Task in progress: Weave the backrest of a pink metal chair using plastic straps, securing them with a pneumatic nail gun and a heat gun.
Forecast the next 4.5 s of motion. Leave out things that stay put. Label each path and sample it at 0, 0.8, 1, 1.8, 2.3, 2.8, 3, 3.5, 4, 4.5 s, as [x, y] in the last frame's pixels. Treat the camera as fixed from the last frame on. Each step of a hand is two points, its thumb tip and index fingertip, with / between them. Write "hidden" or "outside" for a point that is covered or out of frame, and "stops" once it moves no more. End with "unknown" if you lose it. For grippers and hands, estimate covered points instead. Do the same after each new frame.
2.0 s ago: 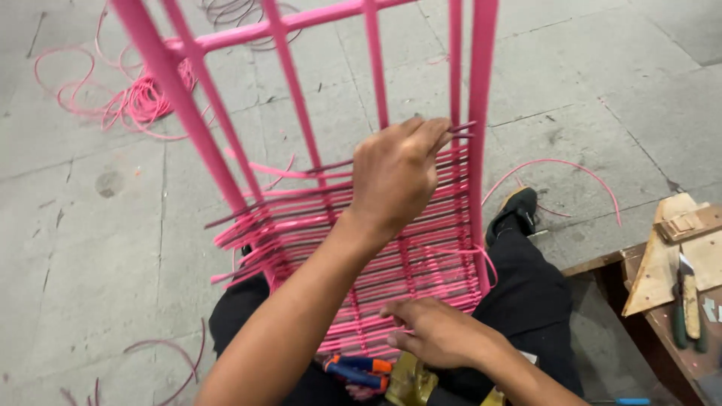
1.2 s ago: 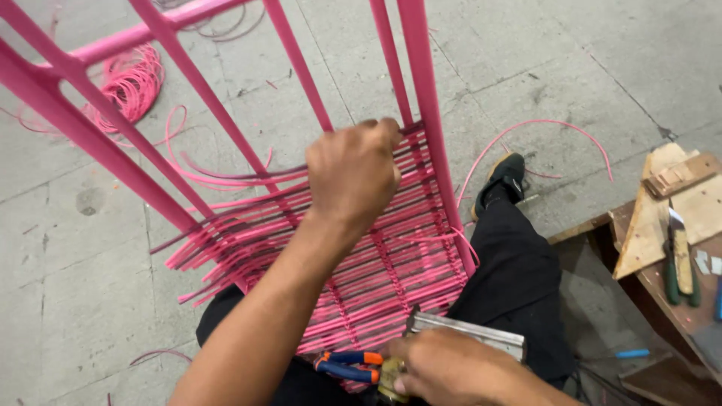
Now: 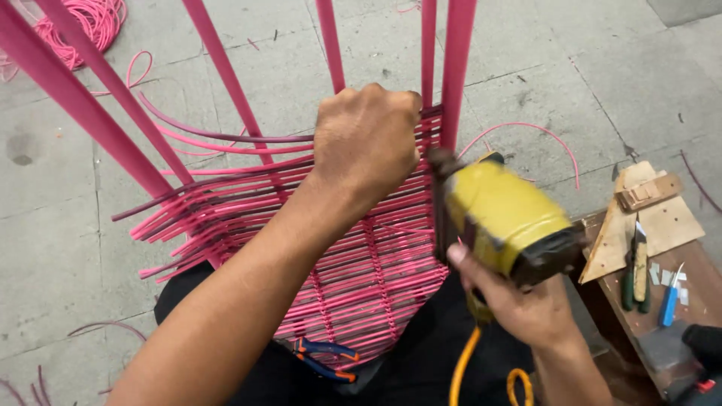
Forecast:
yellow pneumatic nail gun: [496, 226] [503, 195] [503, 195] [419, 309] [402, 364] [403, 363] [403, 364] [403, 358] [429, 250] [407, 232]
pink metal chair: [316, 197] [314, 201] [316, 201] [318, 204] [324, 207] [326, 207] [326, 207] [320, 210] [315, 204] [313, 212]
dark purple plastic strap: [288, 139] [283, 145] [286, 145] [293, 144] [289, 144] [311, 139] [313, 140] [303, 144] [299, 149] [294, 152]
pink plastic strap: [284, 150] [282, 155] [284, 155] [291, 151] [287, 154] [310, 149] [312, 149] [302, 153] [299, 157] [294, 160]
left hand: [397, 129]/[402, 124] [392, 126]/[396, 129] [392, 128]/[397, 128] [403, 118]/[401, 108] [361, 140]/[367, 131] [317, 148]/[331, 130] [315, 156]/[320, 148] [315, 160]/[318, 157] [325, 164]/[326, 156] [321, 165]/[321, 167]
right hand: [452, 256]/[463, 250] [459, 221]/[465, 208] [459, 221]/[465, 219] [420, 338]/[422, 266] [406, 402]/[388, 333] [407, 403]/[388, 335] [407, 398]/[387, 331] [410, 395]/[408, 332] [390, 283]/[401, 284] [384, 259]/[383, 224]

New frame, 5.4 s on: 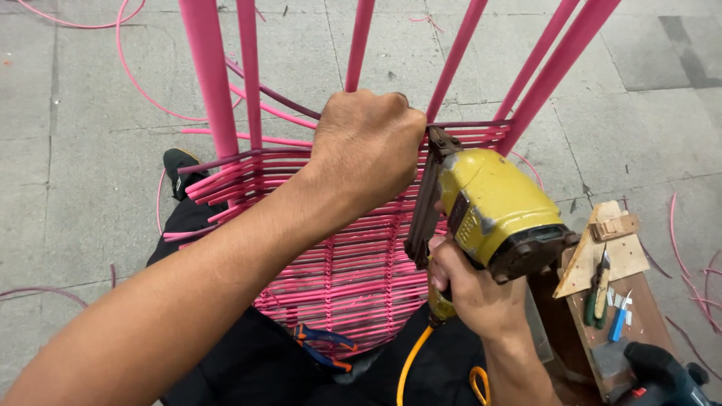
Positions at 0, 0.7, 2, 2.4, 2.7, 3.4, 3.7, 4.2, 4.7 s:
yellow pneumatic nail gun: [491, 217] [482, 213] [509, 274] [415, 381] outside stops
pink metal chair: [372, 186] [373, 189] [375, 182] [385, 174] [400, 173] [404, 175] [395, 169] [395, 178] [391, 175]
dark purple plastic strap: [367, 124] [364, 126] [378, 111] [398, 121] [406, 131] [392, 139] [387, 128] [386, 121] [390, 138]
pink plastic strap: [364, 132] [362, 134] [375, 120] [394, 130] [406, 139] [389, 148] [388, 136] [381, 125] [385, 142]
left hand: [397, 144]/[396, 137] [397, 143]/[393, 141] [401, 125]/[400, 118] [412, 130]/[402, 121] [413, 143]/[413, 123] [355, 116]/[357, 88] [343, 116]/[345, 117] [305, 57]/[289, 39] [341, 59]/[322, 47]
right hand: [438, 245]/[438, 214] [438, 243]/[441, 209] [435, 259]/[440, 245] [396, 393]/[396, 322] [431, 301]/[427, 283] [453, 148]/[454, 136] [386, 159]/[397, 150] [392, 161]/[390, 150] [395, 170]/[388, 158]

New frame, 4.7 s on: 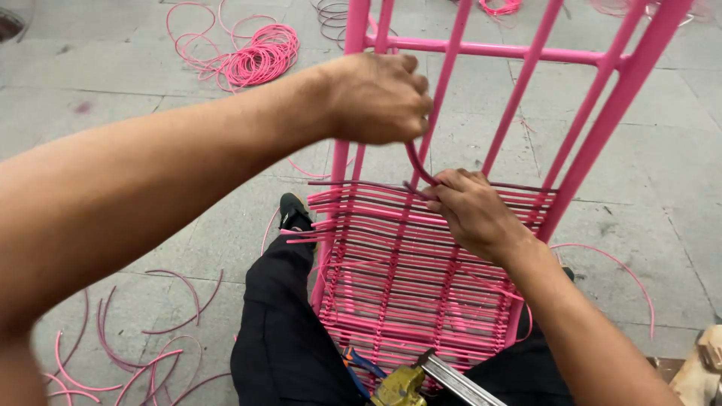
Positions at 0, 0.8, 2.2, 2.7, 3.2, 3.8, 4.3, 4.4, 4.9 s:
yellow pneumatic nail gun: [417, 386] [417, 386] [417, 386] [417, 386] [417, 386] [417, 390] [397, 324] [402, 275] [416, 248]
pink plastic strap: [363, 178] [363, 178] [363, 178] [405, 190] [402, 192] [400, 187] [399, 183] [400, 183] [395, 187]
left hand: [400, 125]/[390, 118] [343, 170]/[312, 177] [382, 222]/[388, 200] [383, 198]/[388, 192] [385, 191]/[394, 188] [381, 189]/[396, 186] [376, 190]/[384, 186] [376, 192]/[379, 191] [374, 195]/[375, 192]
right hand: [431, 203]/[428, 195] [424, 201]/[432, 200] [423, 221]/[416, 218] [416, 194]/[408, 196] [419, 222]/[409, 221] outside/[429, 379] [410, 389]/[418, 328] [385, 349]/[393, 293] [385, 282]/[399, 247]

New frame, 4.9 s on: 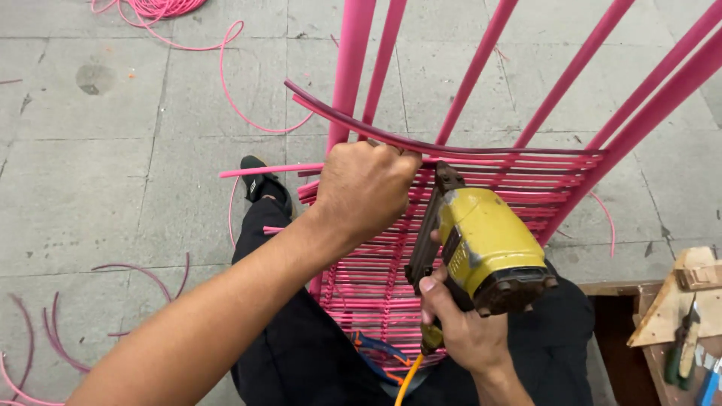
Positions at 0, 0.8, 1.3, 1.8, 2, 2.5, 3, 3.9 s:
yellow pneumatic nail gun: [485, 250] [479, 248] [436, 289] [454, 359] [449, 368] [460, 368] stops
left hand: [399, 174]/[399, 169] [402, 175]/[407, 167] [401, 168]/[405, 168] [413, 168]/[395, 162] [408, 167]/[392, 168] [401, 173]/[386, 166] [408, 185]/[423, 151] [434, 164]/[446, 156]
right hand: [426, 280]/[436, 235] [421, 283]/[427, 237] [436, 326]/[441, 282] outside/[457, 351] [458, 354]/[457, 324] [437, 179]/[422, 182] [452, 191]/[445, 194] [457, 168]/[446, 173]

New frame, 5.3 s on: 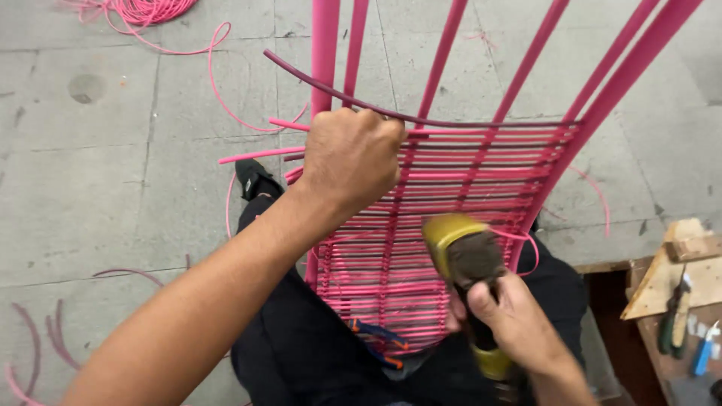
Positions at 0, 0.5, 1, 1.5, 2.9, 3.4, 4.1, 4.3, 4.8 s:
yellow pneumatic nail gun: [465, 259] [463, 218] [460, 216] [456, 213] [458, 203] [444, 350] [471, 379] stops
pink metal chair: [438, 169] [439, 162] [441, 163] [436, 160] [440, 169] [448, 171] [491, 172] stops
left hand: [386, 151]/[385, 146] [387, 153]/[386, 149] [386, 155]/[385, 153] [383, 155]/[382, 152] [390, 144]/[388, 148] [394, 135]/[388, 117] [385, 153]/[366, 141] [380, 149]/[362, 141] [407, 135]/[405, 133]
right hand: [463, 294]/[453, 282] [481, 286]/[432, 243] [469, 284]/[429, 242] [467, 285]/[425, 245] [471, 270]/[430, 252] [432, 383]/[442, 318] [406, 157]/[392, 165] [399, 140]/[387, 150] [430, 138]/[416, 148]

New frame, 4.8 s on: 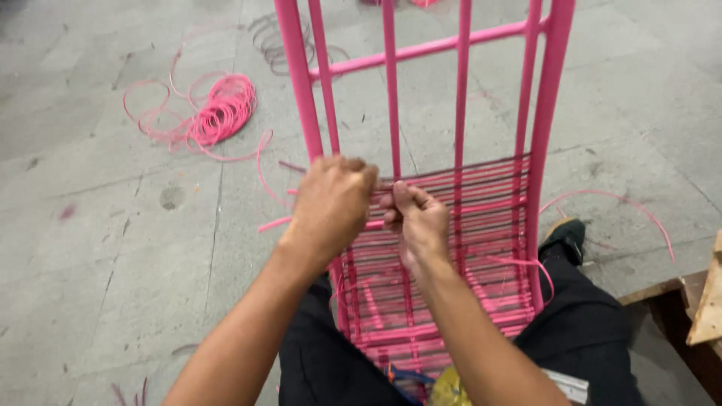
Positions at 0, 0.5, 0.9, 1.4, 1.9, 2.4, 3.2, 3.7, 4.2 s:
yellow pneumatic nail gun: [449, 390] [449, 390] [449, 390] [454, 384] [430, 340] [401, 235] [390, 228] [394, 228] [378, 226]
pink metal chair: [429, 203] [429, 203] [429, 203] [407, 212] [397, 203] [387, 197] stops
left hand: [367, 187]/[367, 185] [369, 191]/[378, 190] [358, 190]/[369, 189] [356, 185]/[357, 187] [355, 192]/[356, 191] [353, 200]/[353, 197] stops
right hand: [398, 185]/[390, 195] [397, 181]/[390, 188] [428, 248]/[418, 248] outside/[460, 359] [447, 378]/[446, 335] [449, 297]/[412, 268] [434, 287]/[408, 262] [434, 289]/[409, 269] [407, 287]/[402, 260]

